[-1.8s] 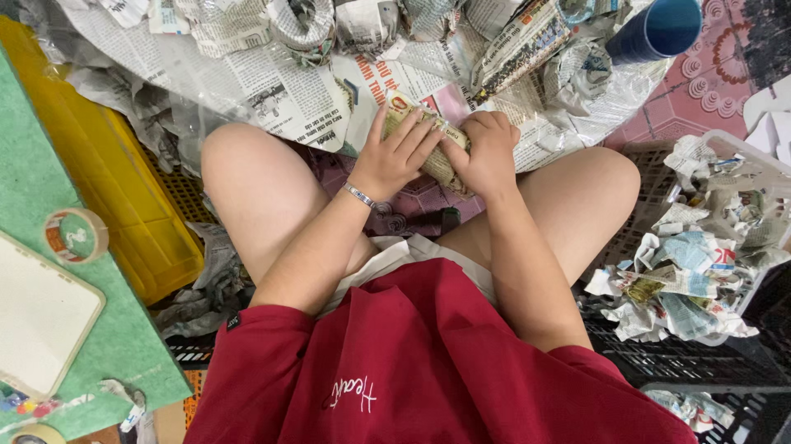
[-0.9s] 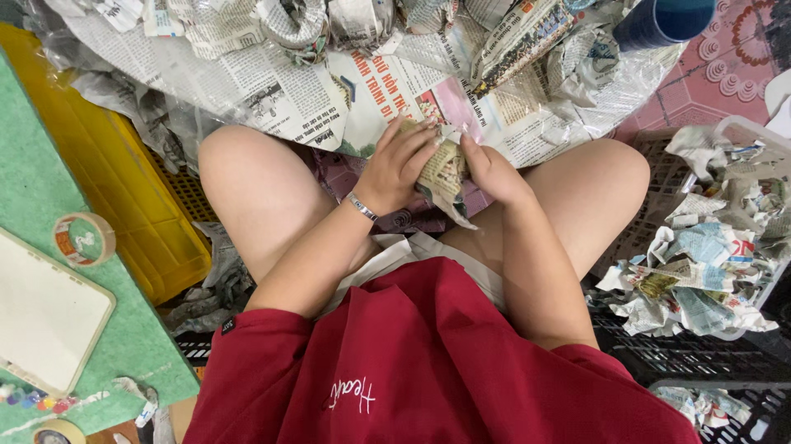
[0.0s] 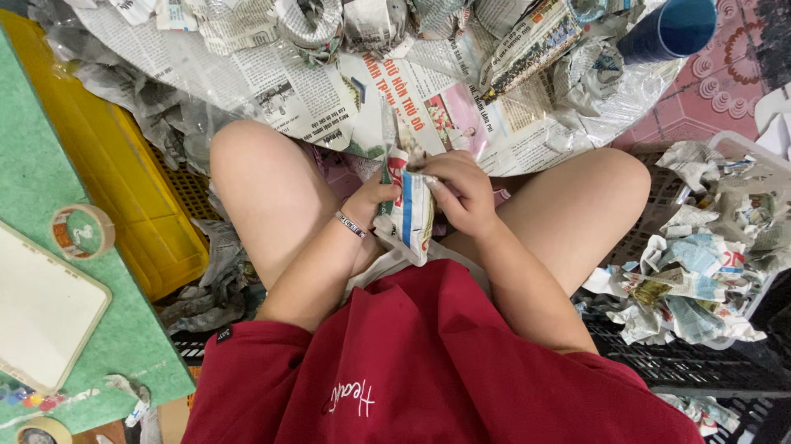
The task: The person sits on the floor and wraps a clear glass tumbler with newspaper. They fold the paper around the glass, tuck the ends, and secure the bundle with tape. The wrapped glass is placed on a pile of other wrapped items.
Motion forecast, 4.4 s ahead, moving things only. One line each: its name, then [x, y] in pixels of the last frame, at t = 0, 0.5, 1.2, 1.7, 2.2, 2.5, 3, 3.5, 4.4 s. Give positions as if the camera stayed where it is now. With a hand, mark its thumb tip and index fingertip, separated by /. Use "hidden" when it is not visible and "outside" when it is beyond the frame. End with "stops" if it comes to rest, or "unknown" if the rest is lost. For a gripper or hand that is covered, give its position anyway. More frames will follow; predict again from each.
newspaper-wrapped cup: [408, 197] [417, 189] [418, 169] [424, 178] [422, 179] [419, 182] [427, 173] [419, 164] [430, 154]
left hand: [399, 190]/[418, 172] [425, 193]/[424, 168] [425, 184]/[409, 142] [440, 207]/[429, 154] [435, 205]/[423, 152] [436, 208]/[423, 152] [434, 200]/[417, 142] [429, 181]/[415, 141] [454, 194]/[417, 143]
right hand: [431, 185]/[428, 175] [434, 176]/[457, 159] [406, 182]/[419, 182] [411, 192]/[422, 189] [411, 179]/[422, 168] [411, 182]/[421, 184] [456, 161]/[473, 112] [410, 175]/[422, 132] [478, 147]/[439, 133]

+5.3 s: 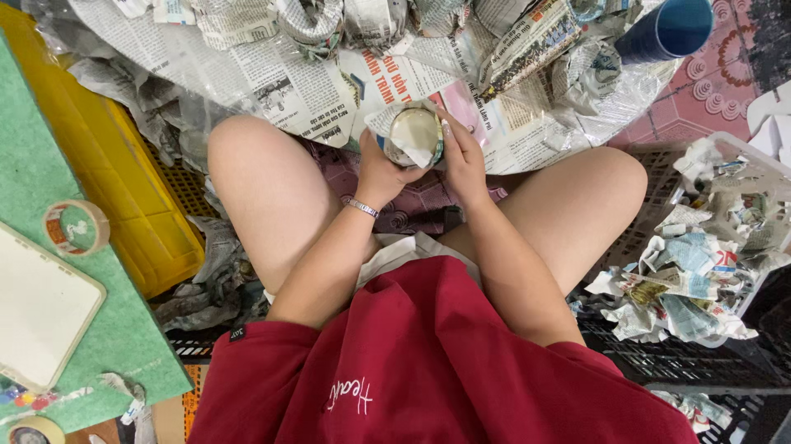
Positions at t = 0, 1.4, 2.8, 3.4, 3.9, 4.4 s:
newspaper-wrapped cup: [412, 136] [428, 145] [425, 139] [428, 140] [427, 142] [417, 148]
left hand: [431, 164]/[409, 123] [423, 178]/[422, 122] [425, 164]/[420, 120] [424, 172]/[421, 120] [422, 177]/[427, 128] [419, 156]/[420, 122]
right hand: [445, 132]/[438, 113] [438, 167]/[448, 116] [408, 179]/[430, 142] [426, 149]/[449, 119] [462, 137]/[481, 96] [397, 158]/[402, 110]

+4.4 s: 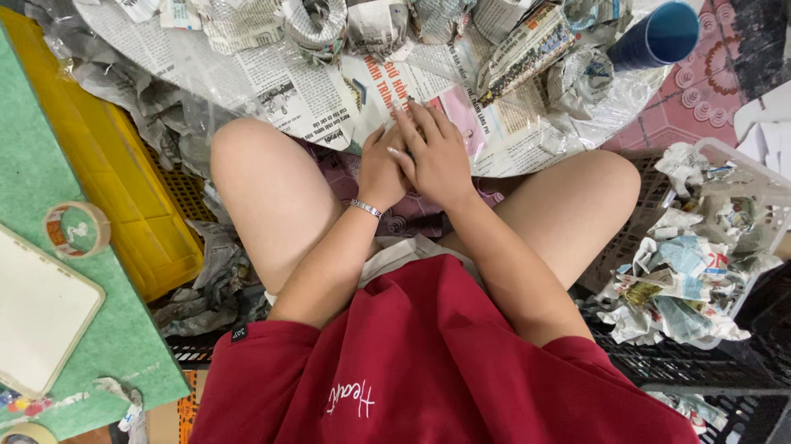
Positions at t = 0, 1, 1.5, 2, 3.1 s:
newspaper-wrapped cup: [415, 148] [448, 142] [433, 138] [443, 115] [432, 90]
left hand: [417, 155]/[419, 123] [453, 191]/[414, 118] [446, 161]/[436, 112] [438, 149]/[450, 89] [440, 128]/[440, 46]
right hand: [396, 157]/[401, 111] [477, 116]/[460, 105] [453, 115]/[432, 117] [456, 95]/[449, 89] [448, 129]/[469, 89]

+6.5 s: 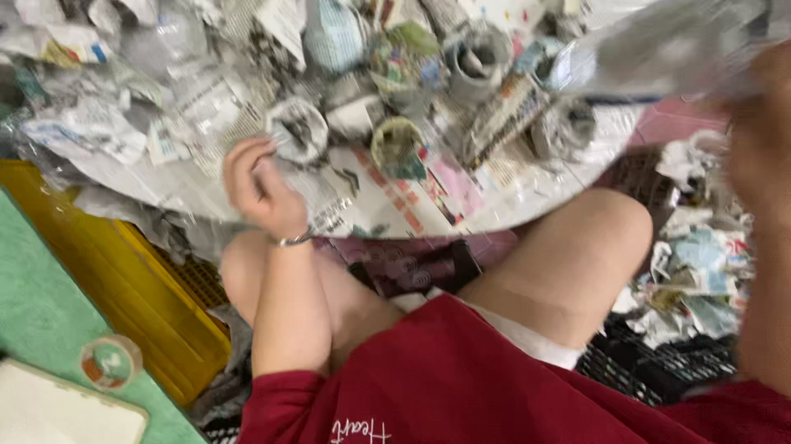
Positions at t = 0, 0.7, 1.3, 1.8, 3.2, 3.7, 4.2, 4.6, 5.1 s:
clear ribbed glass tumbler: [649, 52] [527, 188] [519, 188] [513, 192] [515, 179] stops
crumpled newspaper sheet with red lettering: hidden hidden hidden hidden [405, 250] [414, 256] [405, 247] [416, 237] [409, 245]
left hand: [266, 155]/[274, 149] [393, 234]/[396, 228] [396, 234]/[397, 228] [397, 232]/[398, 226] [368, 228]/[385, 235] [413, 254]/[405, 238] [367, 231]/[397, 227] [379, 238]/[380, 216] [401, 252]/[383, 219]
right hand: [678, 80]/[702, 78] [531, 218]/[535, 216] [493, 228]/[508, 189] [506, 225]/[515, 196] [427, 261]/[429, 222] [429, 246]/[426, 227] [424, 261]/[421, 227] [448, 230]/[431, 223] [445, 232]/[435, 236]

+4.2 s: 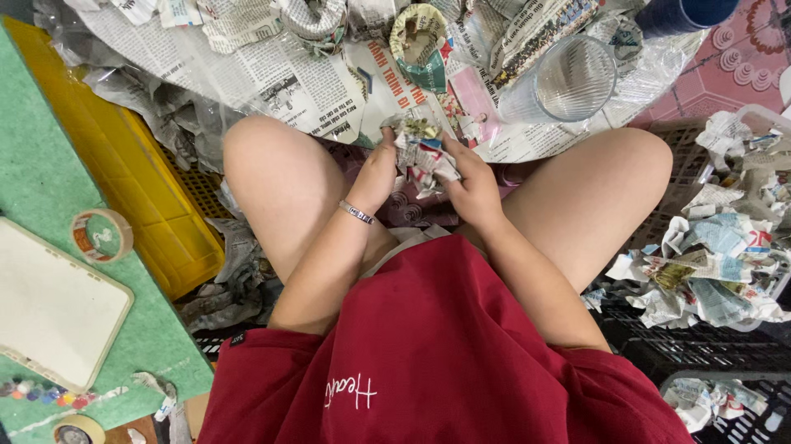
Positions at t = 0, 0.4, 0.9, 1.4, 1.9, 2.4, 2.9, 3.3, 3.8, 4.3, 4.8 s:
crumpled newspaper sheet with red lettering: [423, 157] [436, 149] [427, 153] [447, 127] [434, 126] [444, 131] [431, 141] [407, 135] [382, 131] [401, 151] [398, 171]
left hand: [386, 130]/[418, 137] [397, 139]/[403, 116] [418, 156]/[406, 113] [373, 131]/[381, 109] [360, 124]/[348, 88] [418, 186]/[394, 121] [371, 127]/[374, 117] [352, 116]/[356, 107] [305, 113]/[318, 102] [352, 135]/[348, 109] [427, 157]/[434, 124]
right hand: [440, 174]/[444, 135] [472, 148]/[455, 139] [469, 149]/[457, 154] [502, 128]/[492, 145] [507, 127]/[493, 132] [495, 136]/[484, 139] [492, 140]/[491, 135] [513, 136]/[506, 125] [475, 147]/[490, 131] [458, 166]/[460, 143] [430, 188]/[430, 168]

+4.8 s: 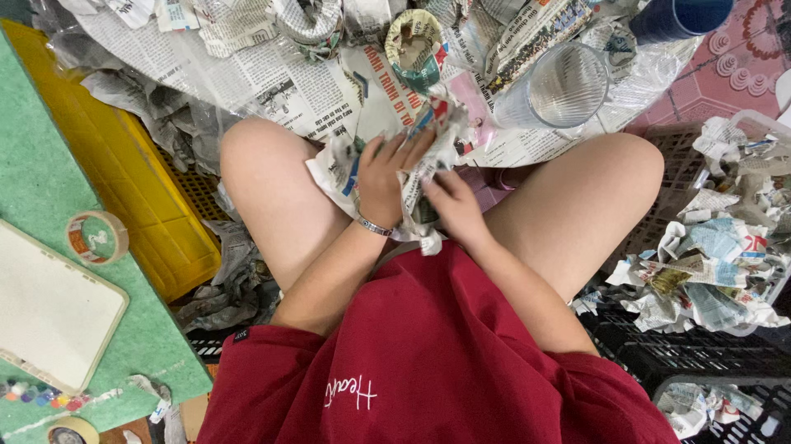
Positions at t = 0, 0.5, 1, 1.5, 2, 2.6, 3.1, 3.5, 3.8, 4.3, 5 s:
crumpled newspaper sheet with red lettering: [393, 173] [410, 173] [406, 175] [400, 146] [406, 141] [366, 148] [378, 161] [416, 149] [436, 174] [443, 183] [398, 159]
left hand: [421, 159]/[428, 127] [424, 166]/[443, 138] [410, 159]/[434, 131] [318, 109]/[306, 79] [458, 231]/[453, 150] [371, 159]/[371, 141] [385, 181]/[370, 160] [414, 199]/[444, 179] [426, 233]/[464, 226] [434, 223]/[452, 208] [415, 179]/[410, 163]
right hand: [425, 190]/[425, 171] [419, 204]/[415, 173] [442, 165]/[428, 165] [469, 157]/[458, 154] [472, 162]/[461, 155] [437, 207]/[438, 185] [478, 145]/[460, 145] [478, 155]/[459, 140] [481, 158]/[472, 148] [499, 157]/[479, 168] [435, 174]/[429, 155]

